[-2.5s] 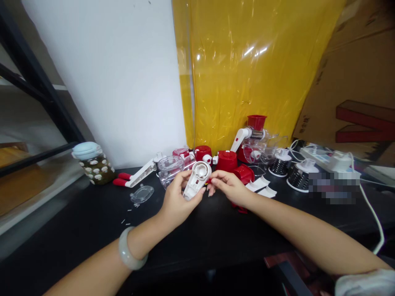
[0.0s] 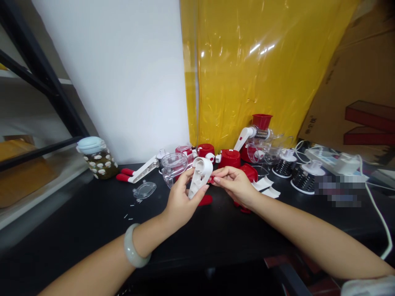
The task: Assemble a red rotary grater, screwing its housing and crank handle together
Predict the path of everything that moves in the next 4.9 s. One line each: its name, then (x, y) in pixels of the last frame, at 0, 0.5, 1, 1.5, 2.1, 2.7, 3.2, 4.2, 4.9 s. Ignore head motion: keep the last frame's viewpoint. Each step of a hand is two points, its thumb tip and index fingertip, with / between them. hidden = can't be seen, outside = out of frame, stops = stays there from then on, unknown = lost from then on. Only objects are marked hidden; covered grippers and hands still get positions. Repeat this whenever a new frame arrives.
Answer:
white crank handle arm: (199, 178) (201, 178) (204, 180) (206, 181) (208, 183) (204, 188) (201, 186) (210, 182) (218, 183)
small red latch piece: (211, 179) (210, 184) (205, 182) (207, 182) (209, 185) (205, 183) (204, 178) (219, 178) (221, 189)
left hand: (206, 187)/(199, 170) (207, 188)/(200, 172) (209, 191)/(203, 173) (211, 194)/(204, 173) (215, 201)/(210, 175) (214, 192)/(208, 183) (213, 188)/(207, 180) (207, 197)/(206, 175) (204, 170)/(206, 156)
right hand: (214, 181)/(217, 178) (212, 187)/(219, 185) (212, 189)/(219, 185) (213, 190)/(217, 181) (212, 193)/(216, 180) (212, 188)/(210, 178) (208, 180)/(209, 168) (221, 176)/(220, 165) (222, 197)/(218, 184)

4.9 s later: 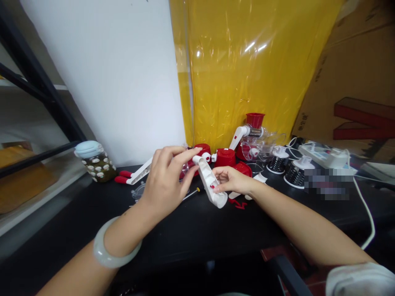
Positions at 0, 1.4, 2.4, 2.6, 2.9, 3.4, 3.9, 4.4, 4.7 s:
white crank handle arm: (210, 182) (208, 172) (205, 175) stops
small red latch piece: (212, 187) (209, 177) (206, 181) stops
left hand: (195, 170)/(197, 156) (215, 192)/(210, 177) (212, 194)/(207, 181) stops
right hand: (215, 195)/(211, 183) (206, 181)/(208, 173) (223, 178)/(223, 182) (219, 181)/(223, 180) (222, 180)/(222, 179) (224, 178)/(223, 179) (217, 172)/(216, 173) (215, 169)/(209, 165) (211, 175)/(209, 171)

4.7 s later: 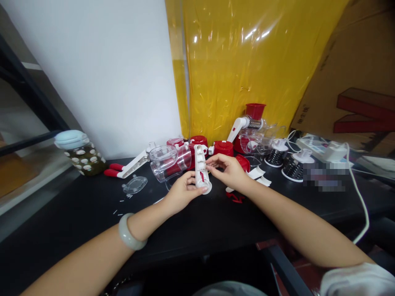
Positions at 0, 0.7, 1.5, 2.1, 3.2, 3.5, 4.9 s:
right hand: (207, 168)/(205, 164) (205, 170)/(202, 171) (204, 172)/(201, 173) (206, 174)/(200, 169) (207, 170)/(207, 165) (203, 172)/(203, 158) (202, 175)/(199, 167)

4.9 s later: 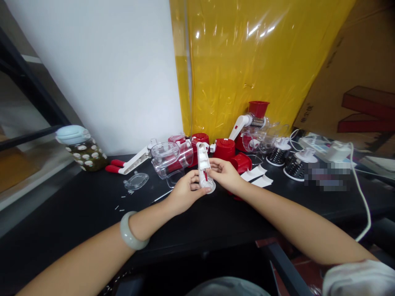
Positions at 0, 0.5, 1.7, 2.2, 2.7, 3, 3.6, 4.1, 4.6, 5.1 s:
white crank handle arm: (205, 168) (205, 168) (205, 168) (205, 169) (206, 167) (205, 170) (206, 185) (203, 180) (199, 171) (191, 173)
small red latch piece: (206, 175) (205, 176) (205, 177) (205, 177) (202, 173) (200, 176) (199, 180) (195, 176) hidden hidden
white handle cover plate: (254, 173) (254, 173) (254, 173) (254, 173) (254, 173) (241, 180) (243, 165) (227, 154) (210, 180) (209, 183)
left hand: (211, 190)/(207, 176) (212, 190)/(207, 176) (212, 189)/(208, 177) (212, 189)/(208, 177) (205, 185)/(205, 174) (200, 187)/(205, 173) (193, 175)/(195, 167) (188, 171)/(196, 163) (196, 166)/(196, 160) (195, 167)/(195, 166)
right hand: (204, 172)/(201, 164) (203, 173)/(202, 165) (204, 176)/(202, 162) (204, 174)/(202, 162) (236, 159)/(237, 161) (253, 174)/(255, 174) (254, 156)/(257, 157) (233, 136)/(234, 138) (204, 159)/(203, 164) (199, 169)/(196, 168)

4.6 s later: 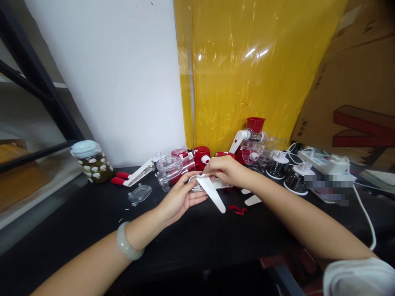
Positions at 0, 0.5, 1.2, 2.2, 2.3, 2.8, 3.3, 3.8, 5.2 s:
white handle cover plate: (212, 193) (211, 197) (212, 185) stops
right hand: (207, 174)/(206, 178) (202, 182)/(198, 181) (214, 193)/(206, 184) (212, 188)/(205, 180) stops

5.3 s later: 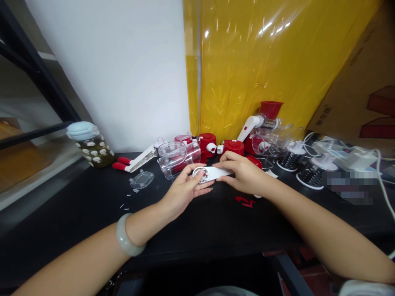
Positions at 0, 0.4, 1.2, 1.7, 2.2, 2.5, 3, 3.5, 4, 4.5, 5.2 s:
small red latch piece: (204, 174) (204, 174) (203, 174) hidden hidden hidden hidden hidden hidden (195, 165) (199, 169)
white handle cover plate: (217, 173) (216, 174) (214, 174) (215, 176) (216, 177) (217, 178) (216, 179) (221, 176) (220, 172) (216, 173) (212, 183)
left hand: (204, 170)/(205, 168) (212, 181)/(205, 169) (211, 178)/(203, 170) (215, 187)/(206, 174) (214, 185)/(205, 176) (213, 186)/(209, 169) (213, 184)/(209, 173) (212, 177)/(206, 168) (207, 170)/(200, 165) (205, 173)/(198, 164) (203, 175)/(201, 166)
right hand: (219, 178)/(212, 170) (219, 179)/(211, 171) (217, 181)/(210, 168) (217, 177)/(209, 168) (218, 178)/(211, 173) (217, 180)/(214, 176) (217, 181)/(214, 177) (221, 190)/(212, 166) (229, 180)/(221, 171) (224, 187)/(223, 177) (212, 199)/(215, 191)

